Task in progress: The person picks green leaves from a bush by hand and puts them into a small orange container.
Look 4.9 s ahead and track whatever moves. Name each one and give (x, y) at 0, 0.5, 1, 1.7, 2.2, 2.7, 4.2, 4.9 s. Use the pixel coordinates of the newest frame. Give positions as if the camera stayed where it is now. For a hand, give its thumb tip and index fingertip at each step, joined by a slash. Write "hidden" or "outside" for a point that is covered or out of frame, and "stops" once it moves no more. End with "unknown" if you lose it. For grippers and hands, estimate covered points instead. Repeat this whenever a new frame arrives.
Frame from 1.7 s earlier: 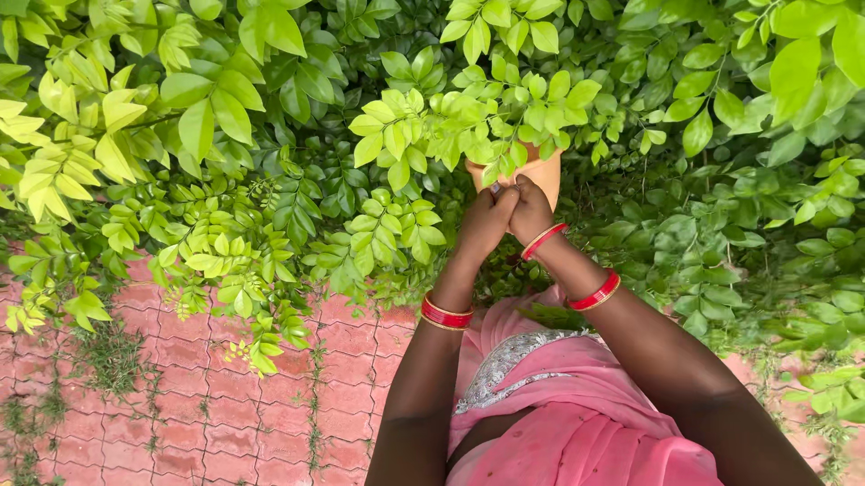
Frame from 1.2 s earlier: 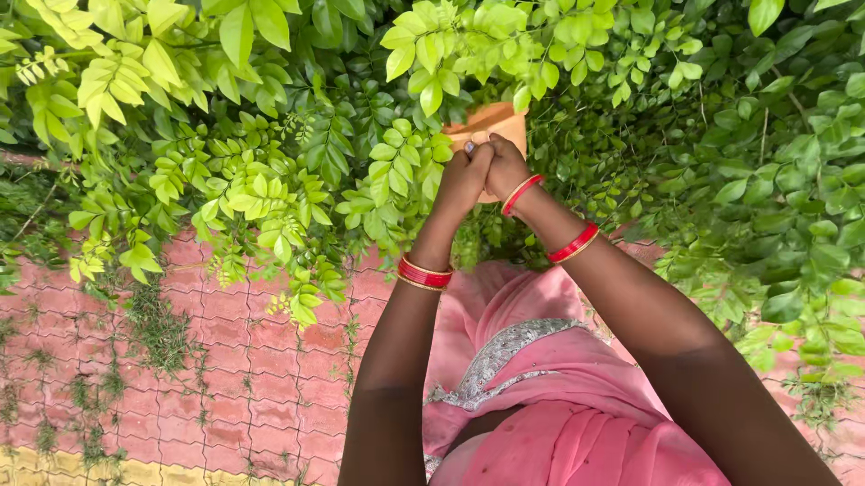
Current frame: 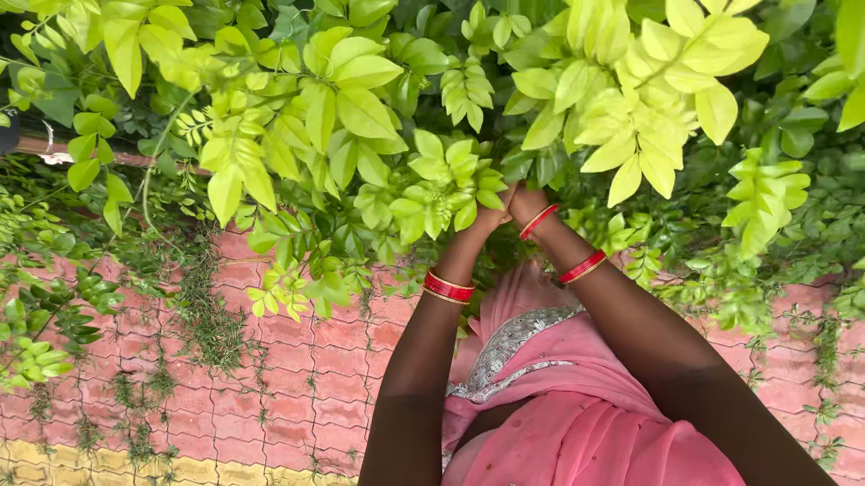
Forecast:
small orange plastic mug: hidden hidden hidden hidden hidden (353, 189) (268, 210) (169, 197)
left hand: (518, 180)/(508, 196) (497, 204)/(483, 175) (468, 198)/(460, 193) (405, 217)/(409, 210) (381, 216)/(383, 207) (376, 212)/(372, 198) (288, 192)/(299, 198) (163, 199)/(196, 215)
right hand: (502, 190)/(500, 179) (481, 195)/(473, 184) (480, 200)/(474, 191) (415, 202)/(412, 192) (386, 211)/(387, 197) (369, 213)/(371, 206) (277, 199)/(278, 202) (172, 201)/(175, 205)

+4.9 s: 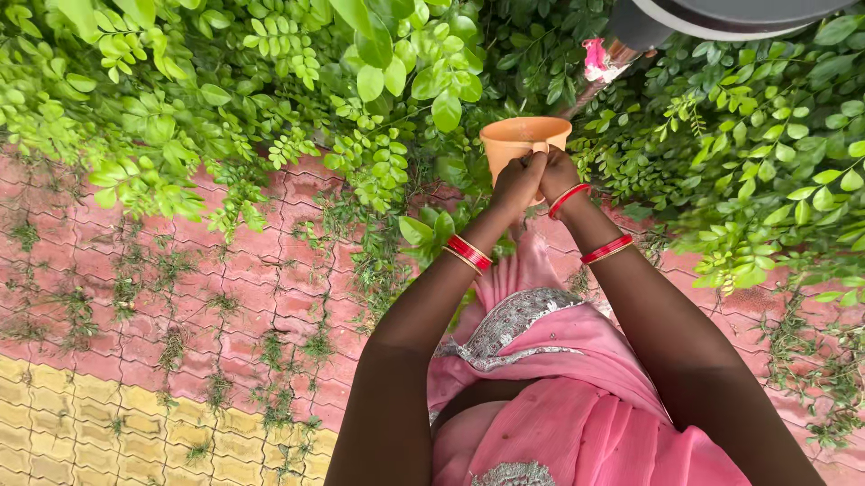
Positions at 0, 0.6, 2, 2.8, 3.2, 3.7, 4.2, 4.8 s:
small orange plastic mug: (524, 153) (434, 126) (317, 106) (186, 65) (198, 88) (167, 84) (150, 82) (100, 76)
left hand: (539, 153)/(537, 177) (456, 115)/(457, 150) (317, 109)/(333, 130) (177, 51)/(209, 89) (194, 82)/(217, 110) (156, 74)/(193, 94) (135, 76)/(165, 99) (99, 101)/(115, 106)
right hand: (527, 158)/(522, 163) (456, 126)/(463, 125) (308, 117)/(305, 116) (188, 61)/(184, 67) (198, 86)/(193, 92) (164, 79)/(161, 85) (137, 82)/(134, 87) (81, 77)/(75, 70)

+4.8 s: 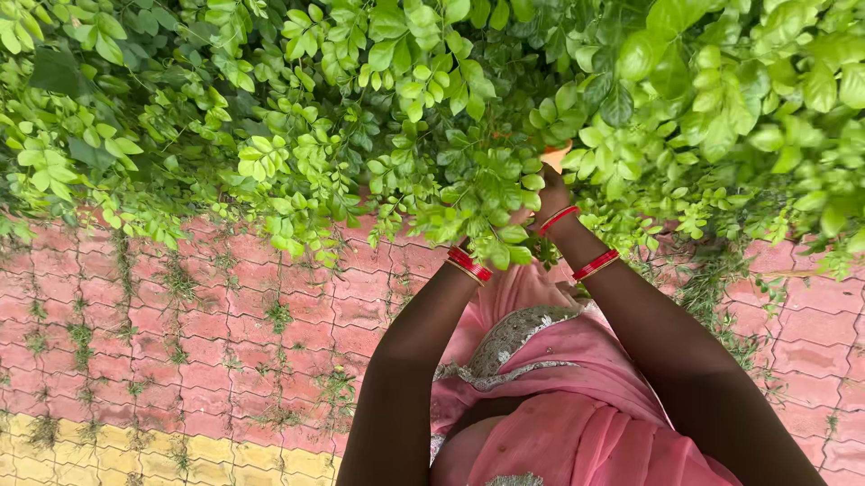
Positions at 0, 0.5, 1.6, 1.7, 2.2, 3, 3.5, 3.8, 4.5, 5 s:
small orange plastic mug: (541, 166) (474, 158) (372, 149) (362, 153) (310, 149) (238, 137) (164, 142) (139, 145) (99, 129) (43, 128)
left hand: (523, 191)/(523, 193) (489, 161)/(488, 164) (380, 160)/(390, 165) (369, 160)/(381, 165) (317, 136)/(335, 157) (232, 123)/(260, 148) (154, 128)/(185, 146) (122, 131)/(154, 145) (110, 131)/(125, 129) (45, 135)/(62, 131)
right hand: (538, 172)/(521, 163) (493, 173)/(479, 170) (389, 166)/(381, 163) (374, 163)/(367, 161) (310, 144)/(308, 146) (237, 128)/(233, 136) (168, 128)/(164, 134) (150, 132)/(147, 137) (93, 131)/(94, 127) (50, 140)/(49, 139)

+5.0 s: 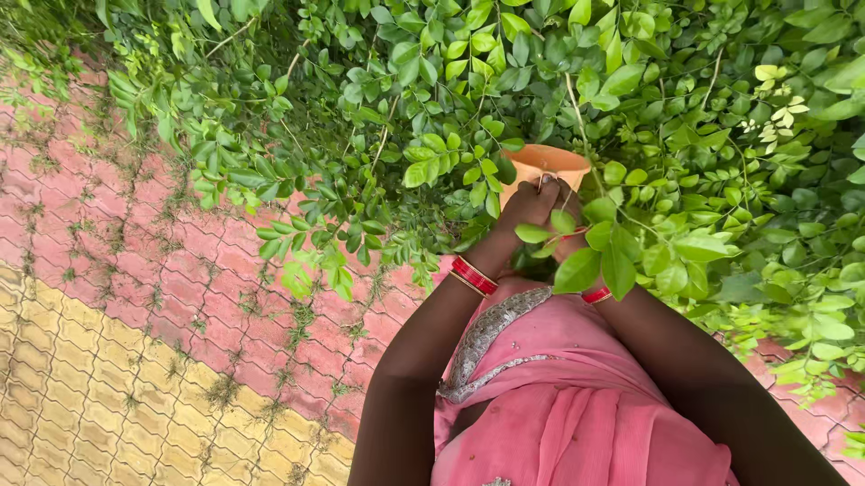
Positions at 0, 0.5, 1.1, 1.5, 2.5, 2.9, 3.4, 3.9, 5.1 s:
small orange plastic mug: (542, 178) (478, 168) (419, 143) (381, 107) (271, 68) (267, 79) (286, 99) (269, 94) (151, 1)
left hand: (562, 197)/(560, 189) (493, 168)/(492, 177) (428, 136)/(424, 157) (379, 98)/(384, 125) (266, 67)/(286, 81) (258, 69)/(281, 76) (285, 94)/(304, 117) (277, 89)/(288, 117) (136, 2)/(160, 34)
right hand: (540, 193)/(532, 189) (489, 166)/(481, 165) (432, 139)/(423, 144) (394, 107)/(383, 112) (266, 70)/(260, 62) (266, 83)/(263, 81) (286, 94)/(281, 102) (265, 86)/(260, 87) (164, 15)/(157, 22)

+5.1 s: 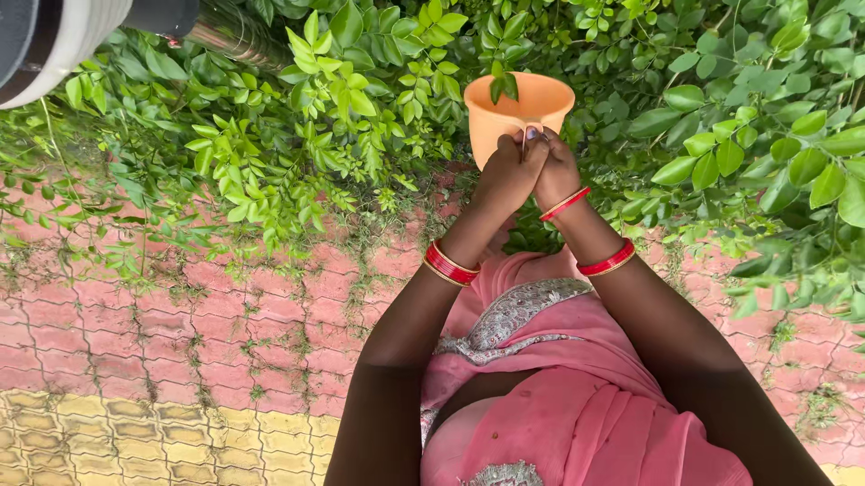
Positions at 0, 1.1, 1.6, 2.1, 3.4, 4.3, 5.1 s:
small orange plastic mug: (518, 121) (522, 201) (453, 168) (360, 135) (127, 124) (79, 129) (12, 113)
left hand: (538, 135)/(519, 155) (546, 211)/(522, 215) (478, 165)/(471, 178) (377, 122)/(392, 146) (136, 101)/(175, 144) (78, 127)/(117, 145) outside/(49, 129)
right hand: (533, 133)/(519, 142) (529, 212)/(527, 207) (465, 164)/(459, 169) (363, 114)/(361, 135) (111, 98)/(128, 123) (80, 121)/(85, 135) outside/(10, 99)

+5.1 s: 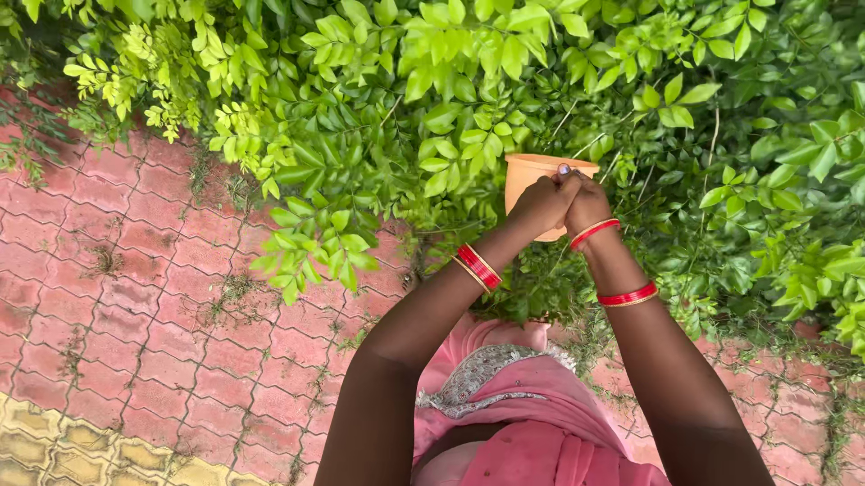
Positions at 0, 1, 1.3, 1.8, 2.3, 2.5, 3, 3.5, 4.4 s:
small orange plastic mug: (547, 192) (422, 106) (394, 91) (310, 72) (265, 71) (247, 63) (206, 33) (137, 9) outside
left hand: (577, 171)/(565, 209) (439, 73)/(441, 121) (400, 58)/(404, 105) (314, 49)/(325, 72) (269, 45)/(282, 61) (245, 38)/(257, 65) (204, 8)/(215, 8) outside outside
right hand: (566, 166)/(553, 181) (437, 75)/(427, 94) (396, 55)/(388, 73) (306, 43)/(299, 52) (272, 42)/(272, 45) (241, 34)/(239, 44) (210, 14)/(203, 8) outside outside

